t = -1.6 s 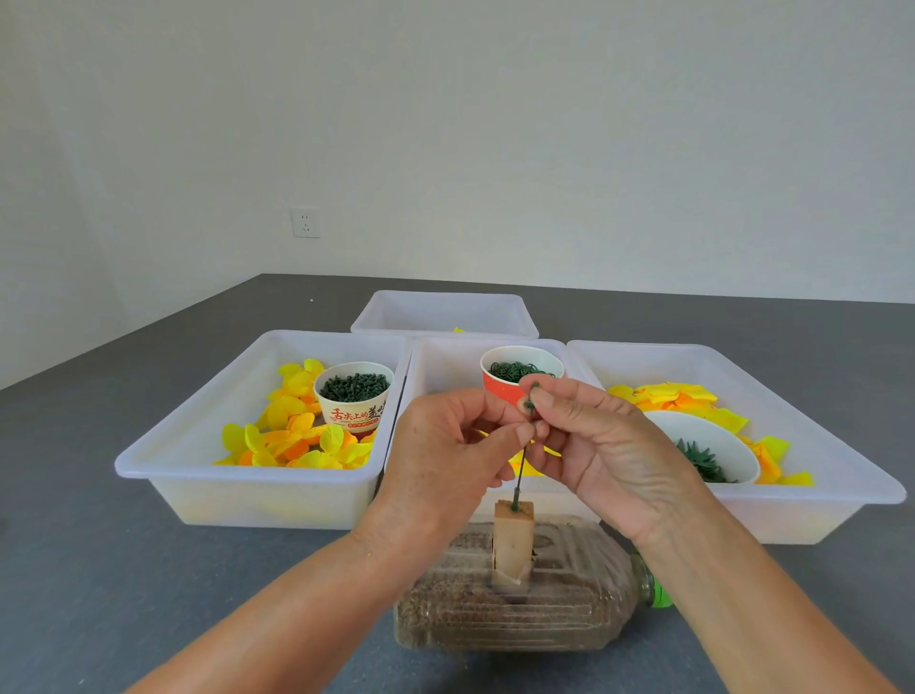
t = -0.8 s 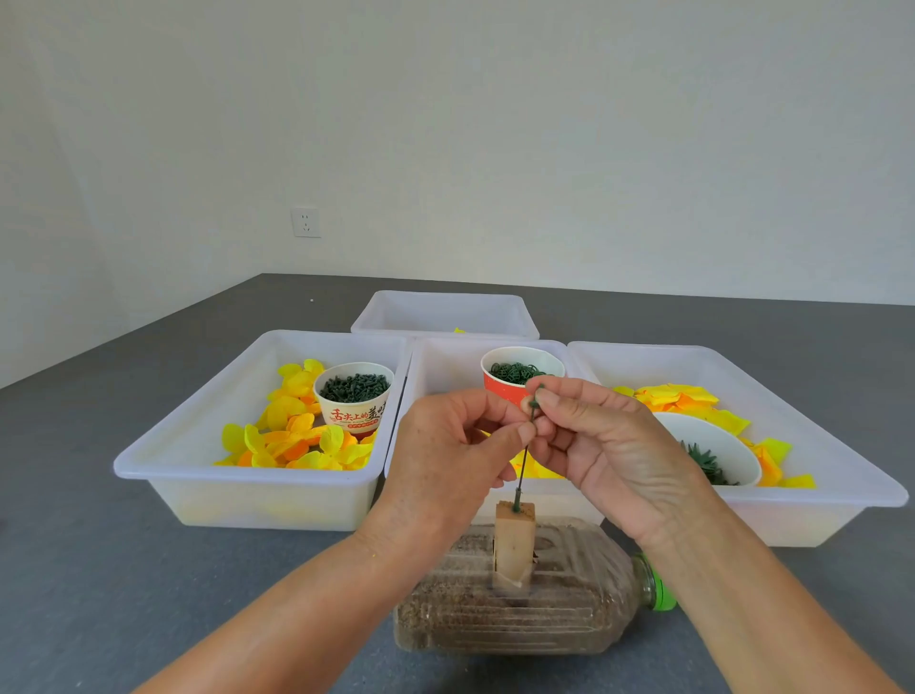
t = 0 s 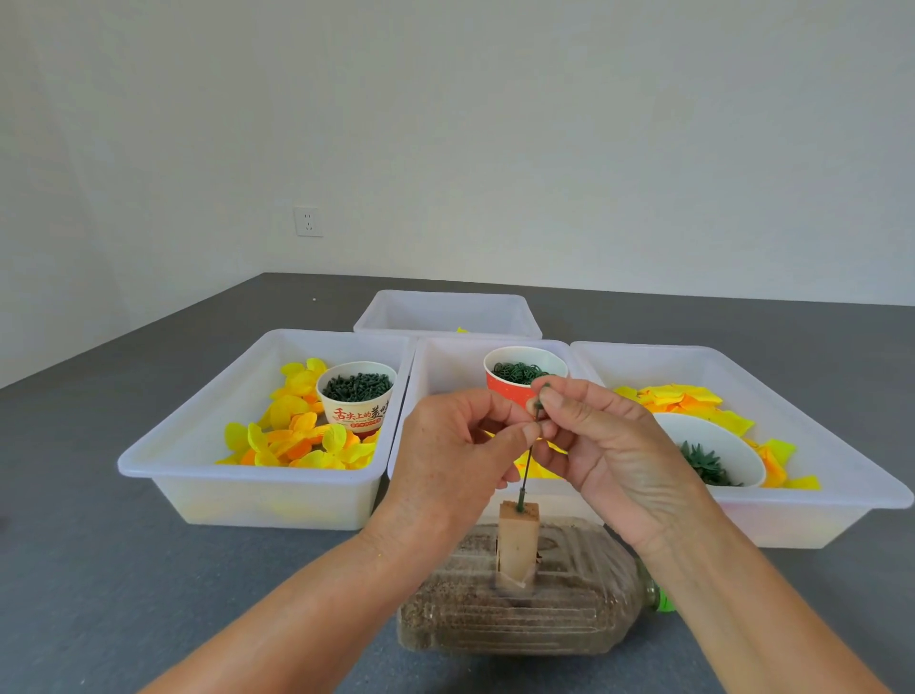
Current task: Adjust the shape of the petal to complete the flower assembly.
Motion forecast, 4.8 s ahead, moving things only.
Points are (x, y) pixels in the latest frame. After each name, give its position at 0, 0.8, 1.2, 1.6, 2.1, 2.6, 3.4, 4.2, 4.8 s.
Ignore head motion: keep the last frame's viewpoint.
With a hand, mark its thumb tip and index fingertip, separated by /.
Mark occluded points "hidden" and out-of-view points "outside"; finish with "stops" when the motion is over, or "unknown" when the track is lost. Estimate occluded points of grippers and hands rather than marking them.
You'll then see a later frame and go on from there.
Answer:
small green plastic flower center: (538, 405) (533, 415) (525, 469) (523, 484) stops
small yellow fabric petal layer: hidden hidden hidden hidden hidden hidden hidden (339, 406) (475, 332)
left hand: (537, 424)/(545, 434) (522, 431)/(528, 439) (537, 453)/(538, 446) (530, 474)/(530, 474) (516, 481)/(522, 473) (527, 483)/(531, 488) (394, 395)/(401, 396) (341, 384)/(338, 381) (461, 309)/(460, 293)
right hand: (541, 405)/(524, 388) (521, 433)/(528, 408) (511, 484)/(508, 464) (508, 493)/(512, 486) (526, 490)/(526, 492) (514, 482)/(514, 482) (509, 488)/(516, 501) (513, 496)/(511, 492) (524, 338)/(513, 332)

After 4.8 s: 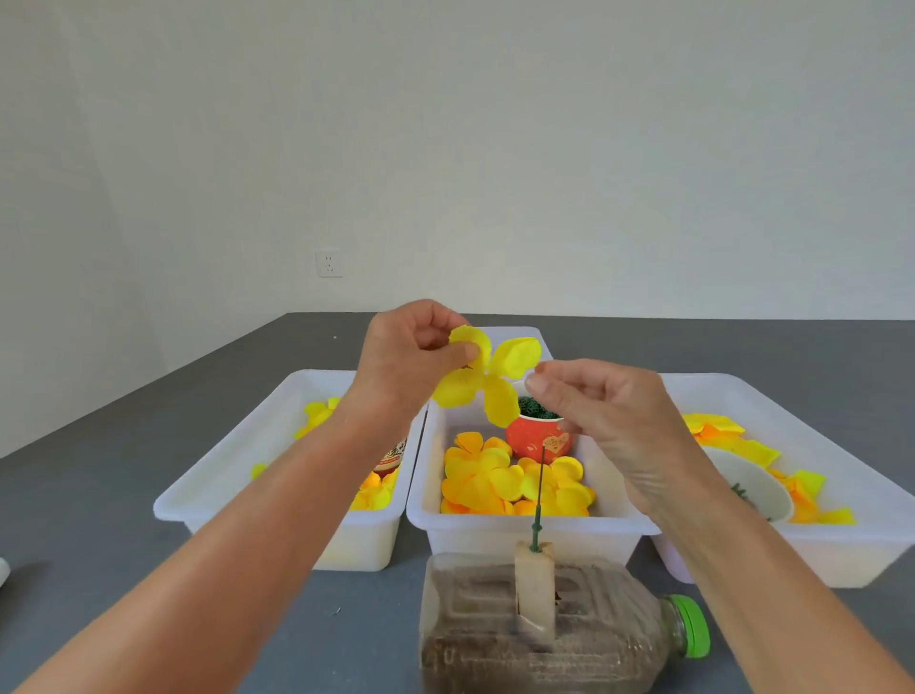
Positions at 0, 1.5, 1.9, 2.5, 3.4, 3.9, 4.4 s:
small yellow fabric petal layer: (486, 373) (534, 465) (538, 460) (544, 465) (546, 474) stops
left hand: (472, 351)/(470, 338) (523, 442)/(525, 434) (524, 441)/(535, 432) (535, 444)/(535, 437) (519, 440)/(517, 454) (532, 448)/(524, 444) (536, 466)/(532, 439)
right hand: (531, 382)/(522, 373) (552, 454)/(549, 438) (569, 463)/(558, 440) (562, 455)/(560, 444) (551, 450)/(553, 450) (555, 448)/(545, 444) (549, 448)/(544, 449)

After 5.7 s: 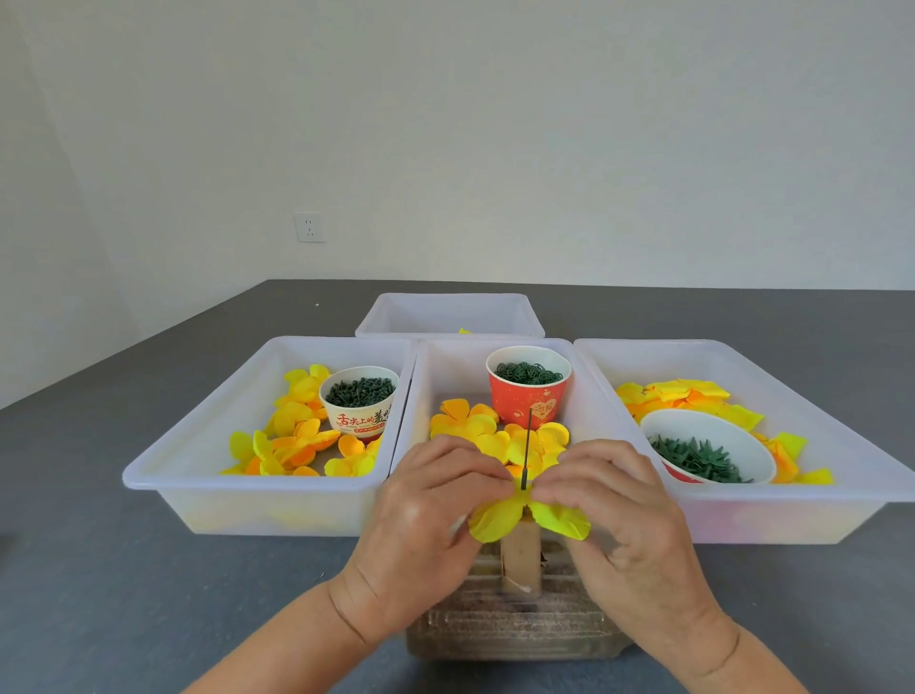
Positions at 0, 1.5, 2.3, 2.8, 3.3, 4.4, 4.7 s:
green plastic ring spacer: hidden hidden hidden hidden (522, 353) (531, 400) (528, 405)
left hand: (493, 498)/(514, 489) (517, 487)/(529, 477) (473, 395)/(490, 397) (475, 389)/(491, 393) (521, 366)/(529, 337) (545, 439)/(537, 436) (545, 441)/(538, 440)
right hand: (559, 500)/(530, 495) (552, 376)/(537, 371) (529, 371)/(531, 362) (517, 351)/(520, 338) (530, 372)/(524, 345) (532, 424)/(529, 392) (526, 426)/(522, 398)

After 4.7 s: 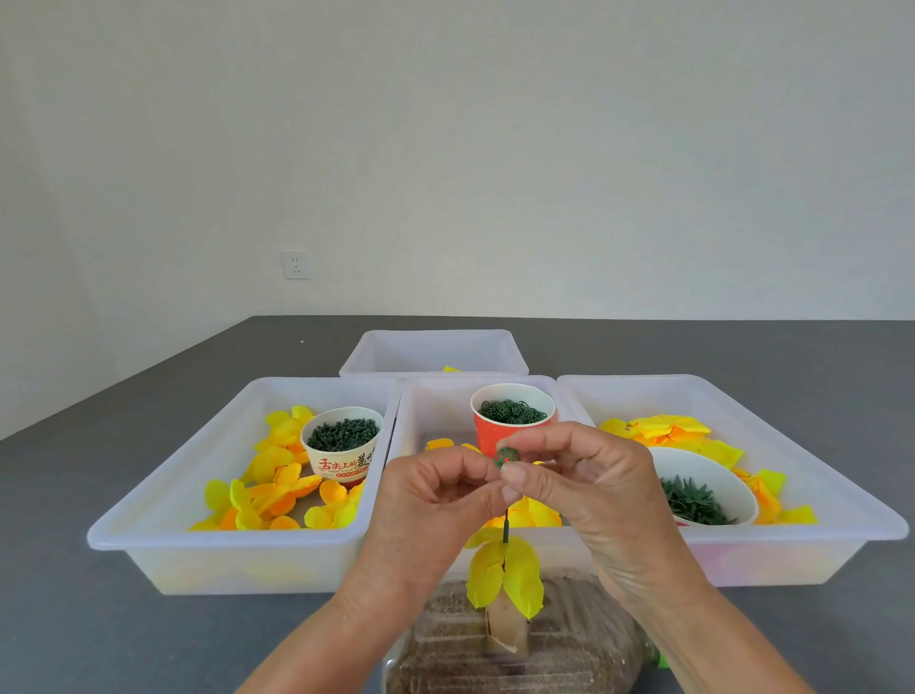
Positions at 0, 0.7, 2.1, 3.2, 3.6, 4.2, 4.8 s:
green plastic ring spacer: (508, 456) (508, 470) (504, 527) (503, 533) (502, 539) (503, 549) (504, 549)
left hand: (525, 493)/(518, 491) (524, 493)/(510, 502) (499, 518)/(509, 514) (493, 539)/(497, 514) (502, 531)/(511, 528) (494, 521)/(503, 524) (503, 537)/(506, 544)
right hand: (505, 479)/(501, 448) (508, 496)/(503, 456) (509, 543)/(497, 525) (499, 529)/(494, 526) (491, 535)/(503, 536) (507, 527)/(504, 535) (498, 546)/(500, 546)

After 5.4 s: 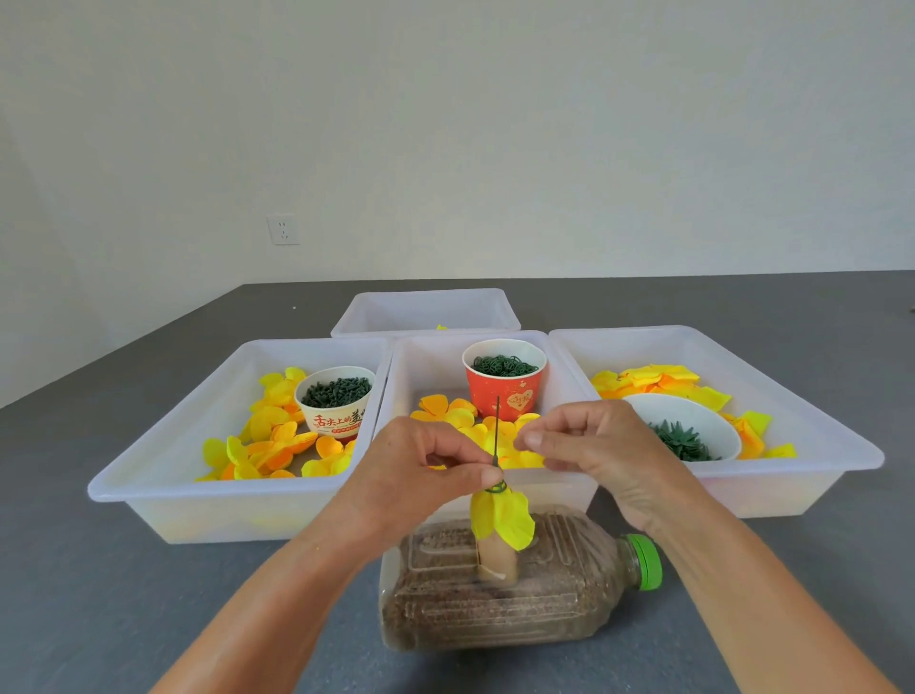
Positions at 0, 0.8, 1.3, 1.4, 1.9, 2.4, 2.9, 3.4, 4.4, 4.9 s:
yellow fabric petal layer: hidden hidden (502, 390) (491, 376) (490, 363) (491, 378) (492, 402) (502, 422) (499, 427) (498, 439)
left hand: (502, 475)/(503, 476) (467, 427)/(482, 419) (497, 399)/(493, 393) (490, 386)/(485, 383) (482, 373)/(480, 356) (465, 363)/(470, 348) (473, 400)/(482, 369) (462, 410)/(482, 393) (465, 412)/(473, 404) (476, 421)/(481, 415)
right hand: (518, 440)/(517, 438) (508, 413)/(510, 411) (503, 360)/(487, 361) (517, 340)/(488, 360) (495, 374)/(498, 352) (496, 374)/(491, 360) (496, 397)/(481, 387) (508, 408)/(495, 396) (508, 405)/(500, 398) (505, 424)/(498, 419)

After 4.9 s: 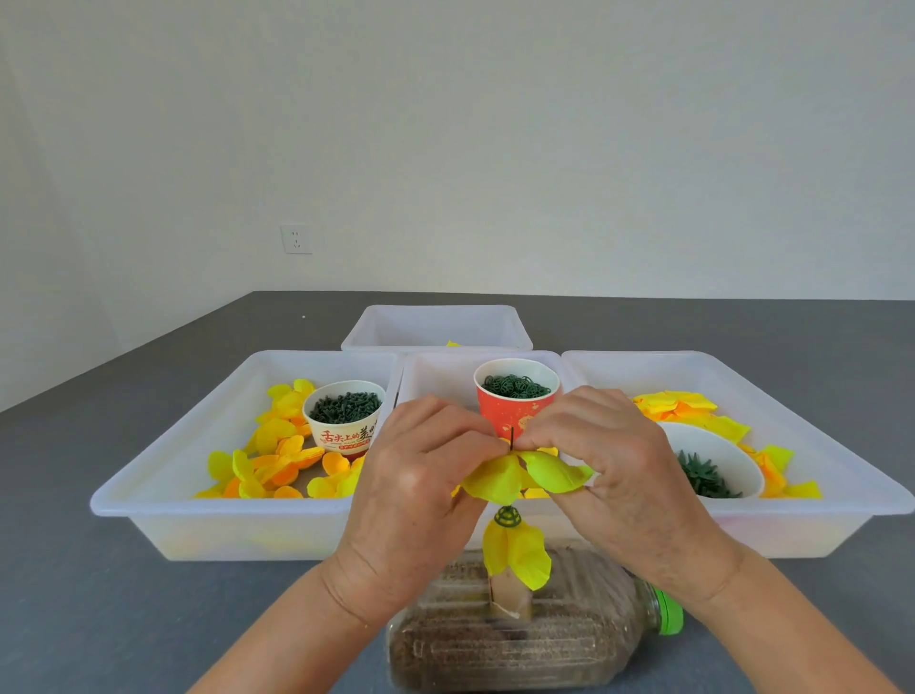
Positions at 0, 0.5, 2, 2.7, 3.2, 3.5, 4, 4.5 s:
yellow fabric petal layer: (518, 471) (517, 496) (517, 539) (518, 547) stops
left hand: (496, 451)/(500, 444) (489, 473)/(498, 466) (489, 495)/(498, 508) (530, 508)/(524, 509) (530, 509)/(516, 515) (513, 509)/(514, 509) (525, 513)/(514, 511) (451, 389)/(425, 369)
right hand: (526, 454)/(518, 450) (519, 480)/(520, 475) (542, 509)/(522, 512) (558, 538)/(515, 519) (510, 450)/(494, 438) (499, 457)/(495, 459) (484, 470)/(491, 477) (500, 422)/(492, 418)

